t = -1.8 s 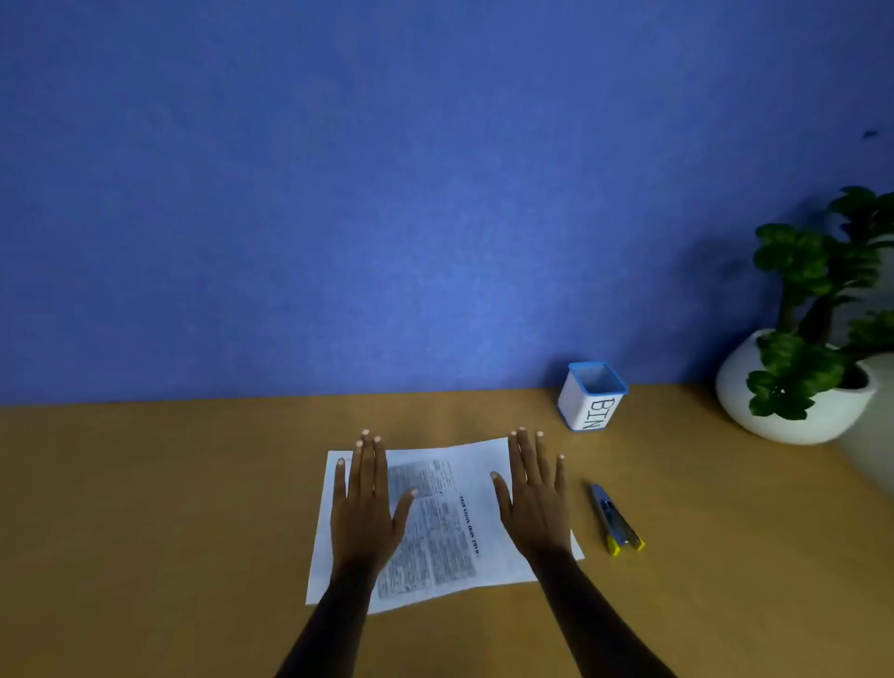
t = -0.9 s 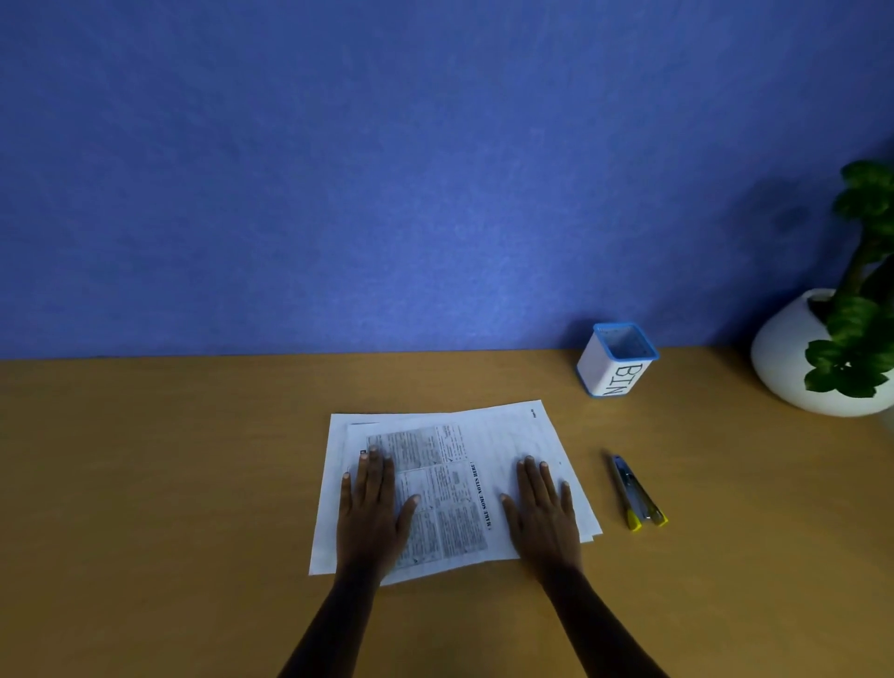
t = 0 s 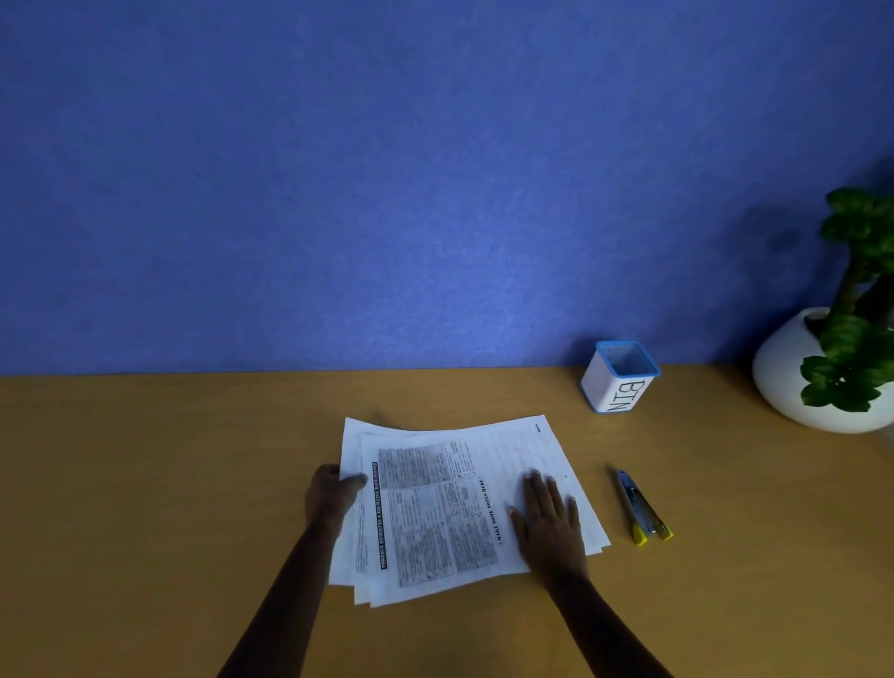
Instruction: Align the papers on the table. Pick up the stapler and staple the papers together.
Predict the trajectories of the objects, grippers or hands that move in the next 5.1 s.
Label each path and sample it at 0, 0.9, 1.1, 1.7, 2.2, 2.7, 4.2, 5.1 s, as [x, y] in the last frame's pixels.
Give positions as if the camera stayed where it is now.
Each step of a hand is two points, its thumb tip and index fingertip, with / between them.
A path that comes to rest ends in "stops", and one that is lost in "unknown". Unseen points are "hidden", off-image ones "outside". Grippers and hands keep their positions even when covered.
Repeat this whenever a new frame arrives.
stack of printed papers: [461, 503] [471, 417] [483, 405] [487, 421] [537, 399] [501, 394] [500, 464] [484, 443]
metal stapler with yellow tips: [641, 506] [641, 506] [641, 506] [641, 506] [641, 506] [641, 506] [641, 506] [597, 499]
left hand: [361, 482]/[349, 480] [365, 349]/[396, 368] [386, 347]/[374, 338] [397, 329]/[401, 326] [525, 336]/[537, 315] [477, 313]/[499, 312] [496, 354]/[465, 352] [434, 363]/[427, 355]
right hand: [510, 505]/[531, 466] [505, 420]/[490, 412] [536, 386]/[524, 379] [588, 354]/[578, 352] [568, 326]/[540, 332] [511, 332]/[485, 306] [543, 342]/[532, 346] [590, 487]/[591, 475]

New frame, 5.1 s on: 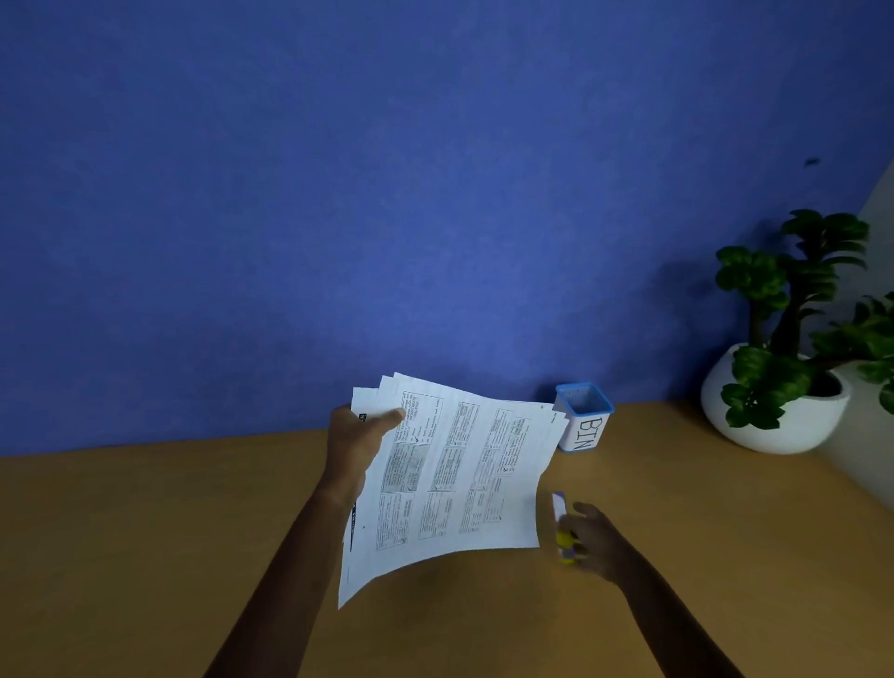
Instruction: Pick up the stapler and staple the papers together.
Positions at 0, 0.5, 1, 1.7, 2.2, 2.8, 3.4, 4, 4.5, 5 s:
stack of printed papers: [447, 475] [434, 491] [423, 488] [426, 496] [426, 480] [435, 474] [439, 466] [459, 473] [444, 500] [441, 490]
metal stapler with yellow tips: [563, 528] [457, 436] [448, 439] [457, 456] [462, 447] [466, 450] [458, 452] [484, 423] [470, 449] [467, 450]
left hand: [402, 409]/[396, 403] [419, 402]/[419, 401] [445, 392]/[444, 410] [420, 402]/[425, 402] [426, 395]/[431, 394] [430, 400]/[432, 398] [438, 406]/[432, 422] [432, 407]/[427, 412] [429, 402]/[435, 400] [432, 404]/[432, 401]
right hand: [556, 518]/[558, 509] [444, 423]/[440, 419] [434, 425]/[433, 420] [440, 421]/[420, 446] [445, 410]/[425, 435] [444, 414]/[431, 436] [442, 419]/[440, 444] [467, 392]/[470, 419] [444, 416]/[433, 440] [444, 416]/[434, 438]

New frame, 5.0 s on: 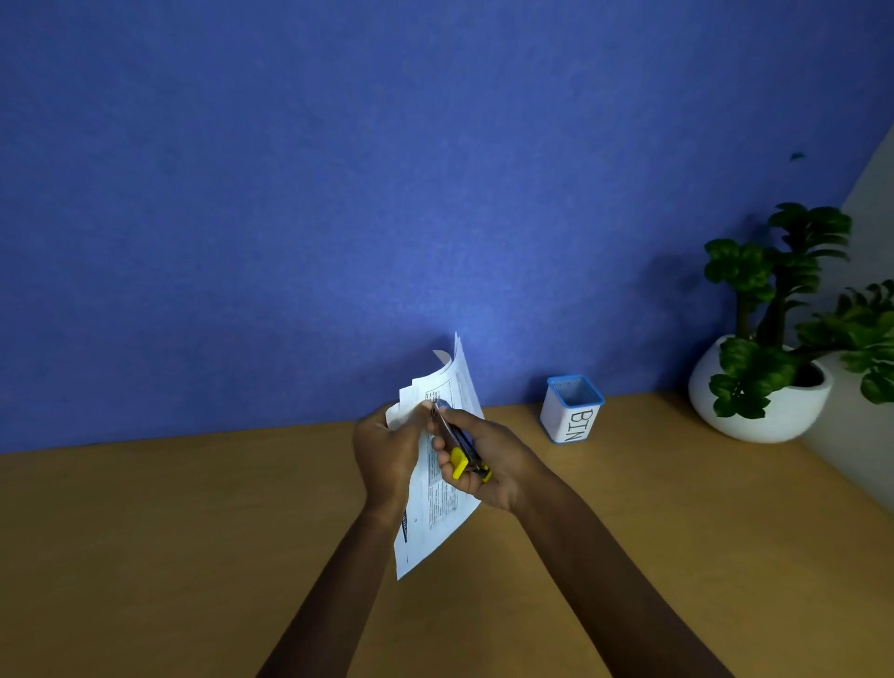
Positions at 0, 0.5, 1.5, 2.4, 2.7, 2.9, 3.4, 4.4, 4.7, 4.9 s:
stack of printed papers: [433, 482] [457, 397] [448, 490] [448, 489] [445, 490] [446, 490] [438, 471] [441, 481] [446, 490] [453, 492]
metal stapler with yellow tips: [460, 442] [453, 438] [461, 406] [463, 405] [461, 407] [444, 433] [470, 394] [464, 396] [463, 401] [461, 403]
left hand: [424, 397]/[424, 394] [421, 397]/[421, 403] [423, 386]/[419, 387] [426, 383]/[427, 388] [428, 390]/[425, 393] [428, 381]/[423, 383] [426, 362]/[420, 372] [434, 373]/[431, 378] stops
right hand: [436, 409]/[426, 431] [434, 406]/[420, 419] [447, 404]/[453, 383] [444, 401]/[443, 379] [454, 405]/[444, 381] [445, 437]/[432, 419] [457, 395]/[459, 378] [460, 408]/[456, 384] [467, 411]/[452, 388] [462, 419]/[450, 390]

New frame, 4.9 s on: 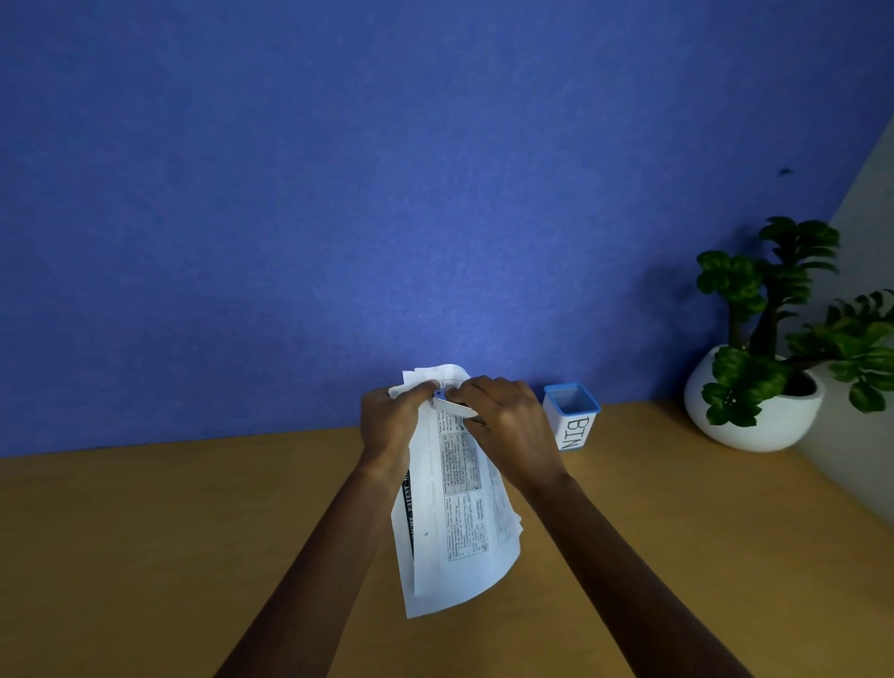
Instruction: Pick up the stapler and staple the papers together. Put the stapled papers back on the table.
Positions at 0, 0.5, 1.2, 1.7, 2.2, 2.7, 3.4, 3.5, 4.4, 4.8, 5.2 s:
stack of printed papers: [450, 495] [459, 506] [452, 490] [443, 486] [442, 478] [457, 475] [476, 452] [467, 446] [440, 462] [442, 461] [430, 475]
metal stapler with yellow tips: [458, 408] [454, 414] [482, 420] [563, 513] [564, 525] [569, 533] [577, 546] stops
left hand: [437, 380]/[431, 387] [438, 392]/[430, 402] [422, 388]/[417, 396] [409, 393]/[408, 394] [408, 391]/[408, 391] [418, 386]/[424, 393] [428, 375]/[417, 345] [436, 377]/[428, 358] [440, 362]/[441, 373] [449, 365]/[454, 374] [454, 370]/[462, 381]
right hand: [459, 424]/[447, 396] [454, 439]/[451, 407] [479, 423]/[474, 410] [562, 521]/[564, 507] [564, 529]/[570, 517] [448, 388]/[433, 396] [478, 395]/[463, 393] [481, 391]/[465, 385] [459, 384]/[459, 379] [453, 380]/[462, 373] [457, 370]/[468, 370]

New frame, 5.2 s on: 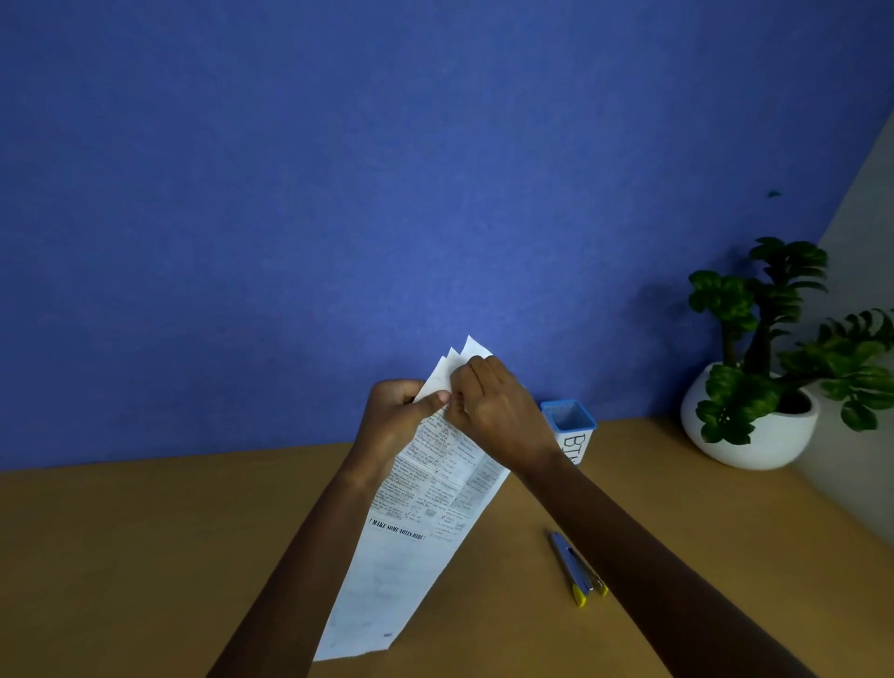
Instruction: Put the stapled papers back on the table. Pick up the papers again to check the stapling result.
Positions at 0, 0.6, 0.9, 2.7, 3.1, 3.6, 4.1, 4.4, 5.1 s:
stack of printed papers: [423, 492] [427, 509] [427, 509] [453, 550] [452, 543] stops
left hand: [448, 388]/[456, 399] [443, 386]/[451, 392] [444, 381]/[451, 395] [400, 529]/[391, 512] [414, 571]/[400, 520] [407, 546]/[386, 518] [398, 541]/[376, 523] [408, 541]/[374, 535] [415, 545]/[378, 544]
right hand: [451, 387]/[462, 387] [456, 417]/[457, 393] [455, 408]/[460, 395] [494, 505]/[504, 518] [528, 494]/[524, 502] [598, 410]/[592, 419] [575, 404]/[575, 418] [526, 483]/[523, 496] [477, 554]/[513, 519]

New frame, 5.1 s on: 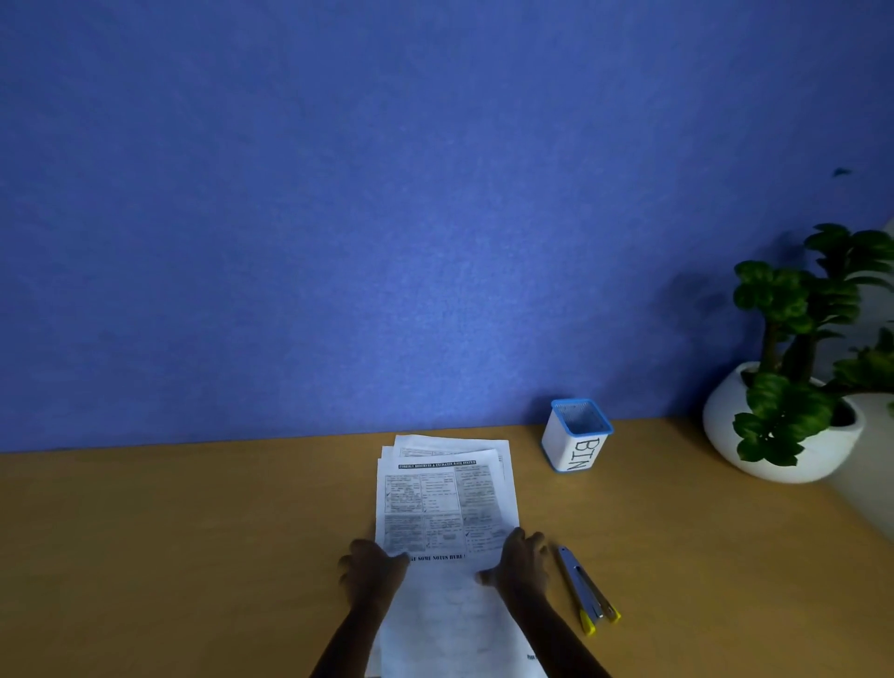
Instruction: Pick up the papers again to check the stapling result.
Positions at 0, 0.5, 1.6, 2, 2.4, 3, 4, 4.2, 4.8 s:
stack of printed papers: [450, 555] [451, 554] [457, 477] [455, 480] [453, 463] [447, 465] [416, 483] [420, 486] [425, 480]
metal stapler with yellow tips: [585, 589] [585, 589] [585, 589] [585, 589] [585, 589] [585, 589] [539, 523] [530, 502] [496, 475]
left hand: [406, 559]/[366, 554] [409, 558]/[390, 555] [397, 449]/[388, 417] [399, 411]/[411, 400] [408, 446]/[414, 436] [401, 449]/[405, 435] [377, 448]/[379, 431] [382, 444]/[384, 425] [394, 436]/[397, 415]
right hand: [475, 569]/[516, 531] [478, 567]/[522, 533] [515, 445]/[522, 427] [522, 437]/[522, 427] [513, 464]/[513, 444] [534, 506]/[531, 486] [546, 513]/[544, 515] [536, 494]/[519, 494] [506, 447]/[464, 455]

